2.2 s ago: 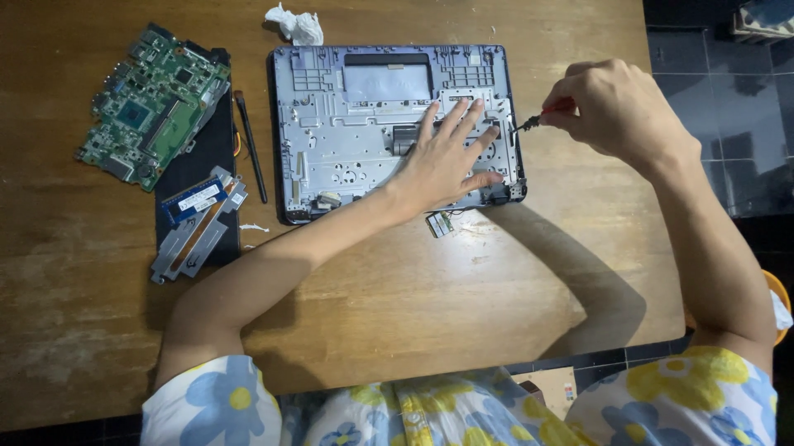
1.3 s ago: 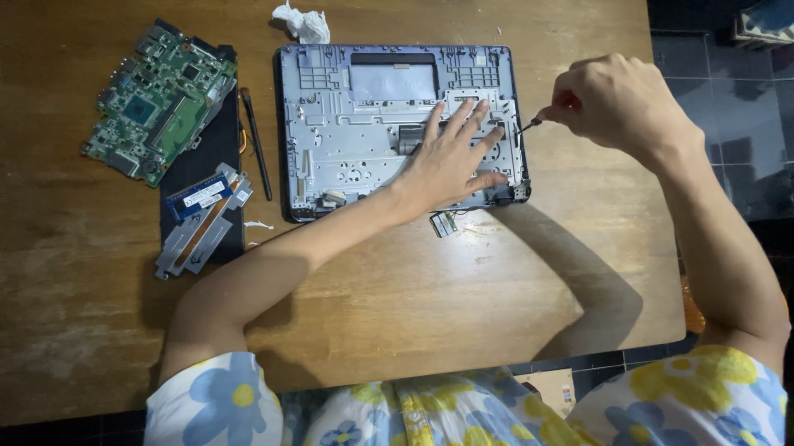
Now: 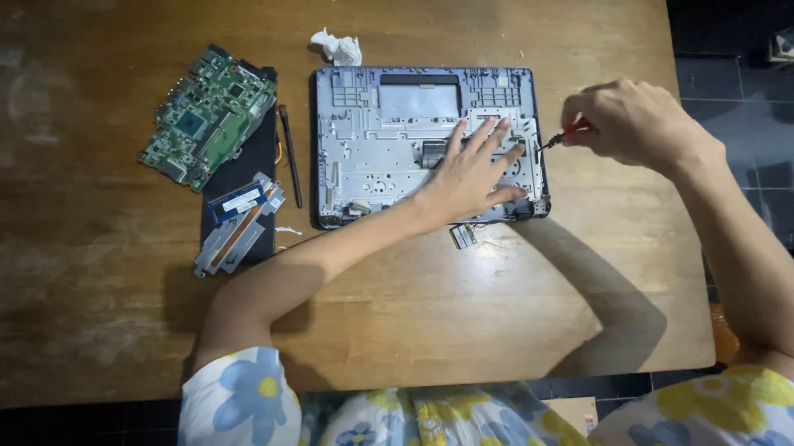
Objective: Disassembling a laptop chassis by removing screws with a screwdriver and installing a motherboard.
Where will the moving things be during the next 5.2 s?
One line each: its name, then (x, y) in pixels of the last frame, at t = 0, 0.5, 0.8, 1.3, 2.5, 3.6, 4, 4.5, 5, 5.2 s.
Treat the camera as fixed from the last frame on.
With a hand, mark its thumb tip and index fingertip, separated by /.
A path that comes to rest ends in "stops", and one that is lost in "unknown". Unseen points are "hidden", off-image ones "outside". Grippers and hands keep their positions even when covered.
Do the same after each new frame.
right hand: (566, 134)/(575, 130) (561, 129)/(591, 128) (559, 138)/(575, 135) (564, 134)/(577, 127) (561, 135)/(578, 122) (564, 135)/(587, 132) (561, 141)/(588, 129) (554, 148)/(588, 138) (552, 142)/(597, 135) (564, 146)/(592, 130)

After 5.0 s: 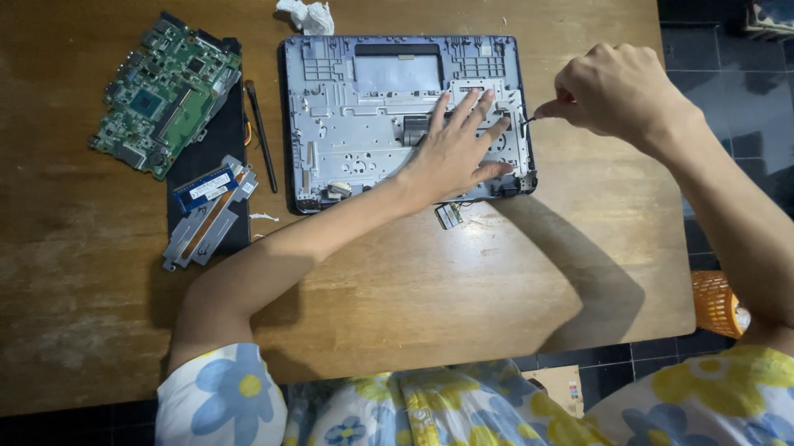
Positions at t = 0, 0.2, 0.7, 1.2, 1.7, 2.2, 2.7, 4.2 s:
right hand: (538, 113)/(584, 104) (551, 116)/(578, 98) (546, 114)/(581, 100) (542, 112)/(584, 99) (549, 108)/(573, 94) (553, 106)/(569, 101) (548, 103)/(570, 95) (551, 97)/(559, 86)

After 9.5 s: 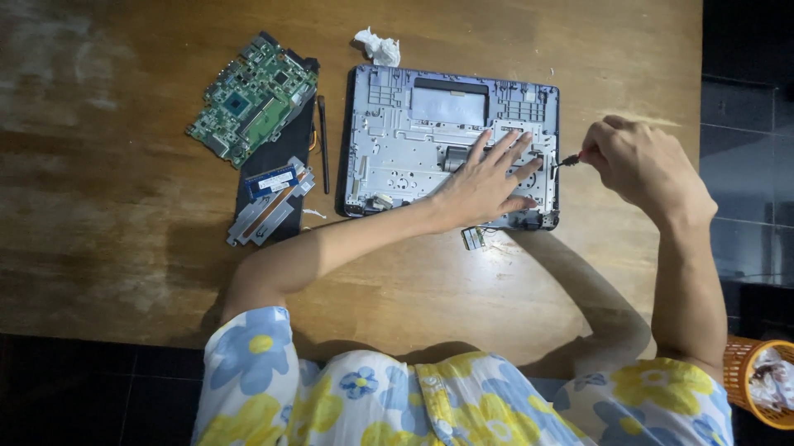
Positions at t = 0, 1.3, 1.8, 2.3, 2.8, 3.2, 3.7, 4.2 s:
red-handled screwdriver: (584, 156) (373, 131) (365, 134) hidden hidden hidden hidden hidden
left hand: (536, 208)/(546, 155) (356, 131)/(353, 90) (349, 138)/(361, 110) (349, 89)/(346, 96) (355, 120)/(344, 106) (343, 130)/(353, 111) (357, 83)/(347, 96) (330, 130)/(354, 118)
right hand: (585, 154)/(599, 152) (369, 132)/(373, 127) (364, 132)/(370, 131) (368, 118)/(350, 122) (353, 116)/(364, 121) (358, 109)/(359, 115) (357, 110)/(357, 113) (364, 109)/(355, 105)

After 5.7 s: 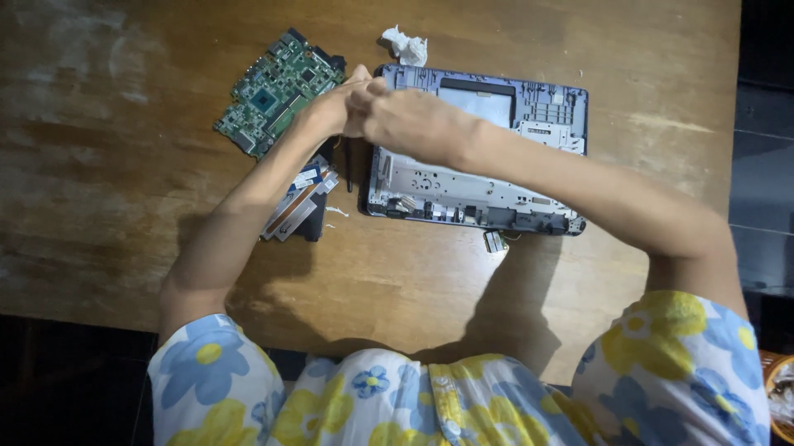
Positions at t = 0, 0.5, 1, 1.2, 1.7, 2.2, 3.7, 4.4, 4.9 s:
red-handled screwdriver: hidden hidden hidden hidden hidden (546, 109) (606, 168) (607, 154) (607, 157)
left hand: (357, 108)/(350, 105) (378, 78)/(369, 87) (372, 109)/(373, 108) (352, 116)/(370, 113) (368, 120)/(371, 118) (386, 117)/(394, 101) (556, 185)/(540, 184) (552, 184)/(563, 169) (552, 188)/(566, 168)
right hand: (384, 121)/(368, 113) (381, 116)/(374, 112) (380, 113)/(377, 108) (384, 109)/(375, 99) (387, 114)/(392, 118) (526, 115)/(554, 109) (604, 169)/(612, 165) (614, 151)/(612, 157) (614, 152)/(614, 157)

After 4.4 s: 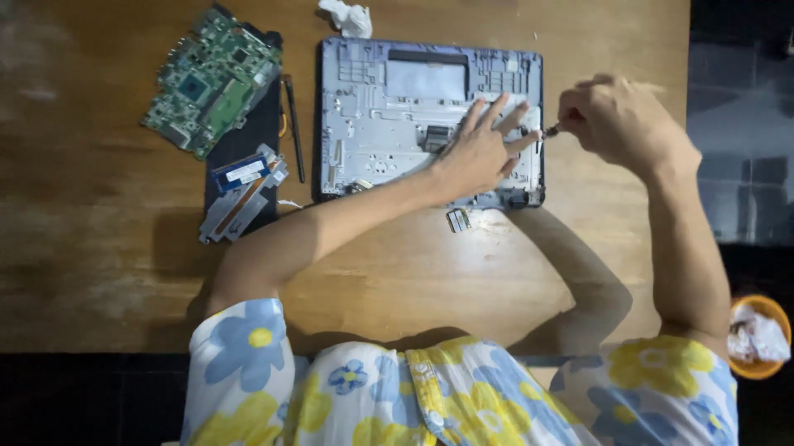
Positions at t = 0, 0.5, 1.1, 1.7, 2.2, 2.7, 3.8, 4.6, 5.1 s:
red-handled screwdriver: (566, 123) (565, 126) (537, 123) (413, 134) (434, 120) (430, 116) hidden (301, 212) (301, 212)
green motherboard: (211, 83) (211, 83) (211, 83) (211, 83) (211, 83) (211, 83) (221, 80) (211, 62) (258, 52)
thin black brush: (295, 129) (295, 129) (295, 129) (295, 129) (295, 129) (295, 129) (295, 129) (291, 117) (324, 143)
left hand: (514, 157)/(525, 141) (515, 162)/(527, 139) (366, 82)/(379, 56) (332, 175)/(328, 164) (355, 232)/(354, 234) (340, 210)/(334, 201) (236, 139)/(185, 45) (170, 42)/(167, 33) (218, 61)/(208, 47)
right hand: (573, 118)/(571, 125) (572, 120)/(573, 125) (556, 150)/(528, 145) (427, 156)/(403, 142) (444, 146)/(423, 126) (441, 144)/(418, 124) (314, 221)/(311, 207) (295, 142)/(319, 145) (351, 178)/(340, 161)

